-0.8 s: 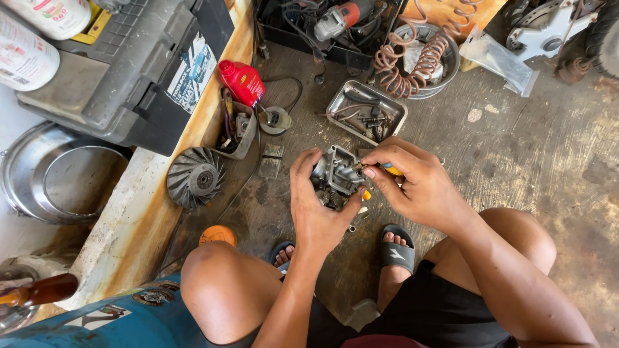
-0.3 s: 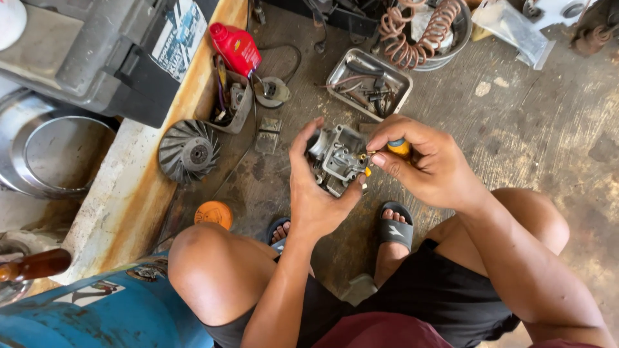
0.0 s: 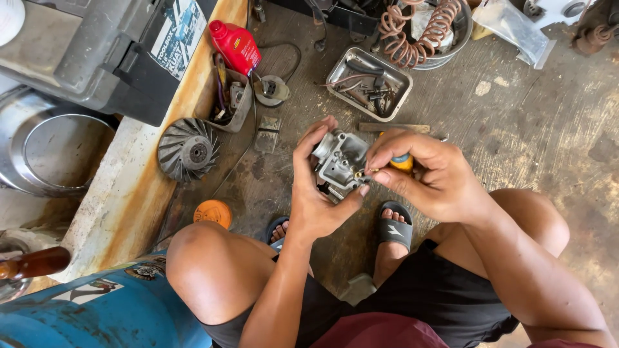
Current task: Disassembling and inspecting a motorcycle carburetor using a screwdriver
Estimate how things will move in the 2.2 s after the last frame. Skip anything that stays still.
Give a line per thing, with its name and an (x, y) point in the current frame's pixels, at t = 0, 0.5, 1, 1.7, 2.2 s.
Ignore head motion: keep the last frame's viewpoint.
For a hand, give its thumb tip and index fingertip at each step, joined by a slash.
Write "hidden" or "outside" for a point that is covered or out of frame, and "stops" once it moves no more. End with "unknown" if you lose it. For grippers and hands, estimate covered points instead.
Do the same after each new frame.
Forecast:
silver metal carburetor: (340, 164) (338, 172) (315, 149) (277, 149) (287, 150)
long yellow-handled screwdriver: (402, 162) (399, 171) (422, 148) (331, 144) (352, 152)
small brass carburetor jet: (361, 175) (365, 183) (385, 151) hidden hidden
left hand: (365, 183)/(323, 127) (358, 183)/(321, 138) (338, 170)/(284, 126) (304, 145)/(256, 134) (320, 150)/(268, 135)
right hand: (378, 177)/(375, 166) (377, 185)/(373, 173) (404, 150)/(396, 143) (336, 155)/(335, 151) (335, 172)/(336, 172)

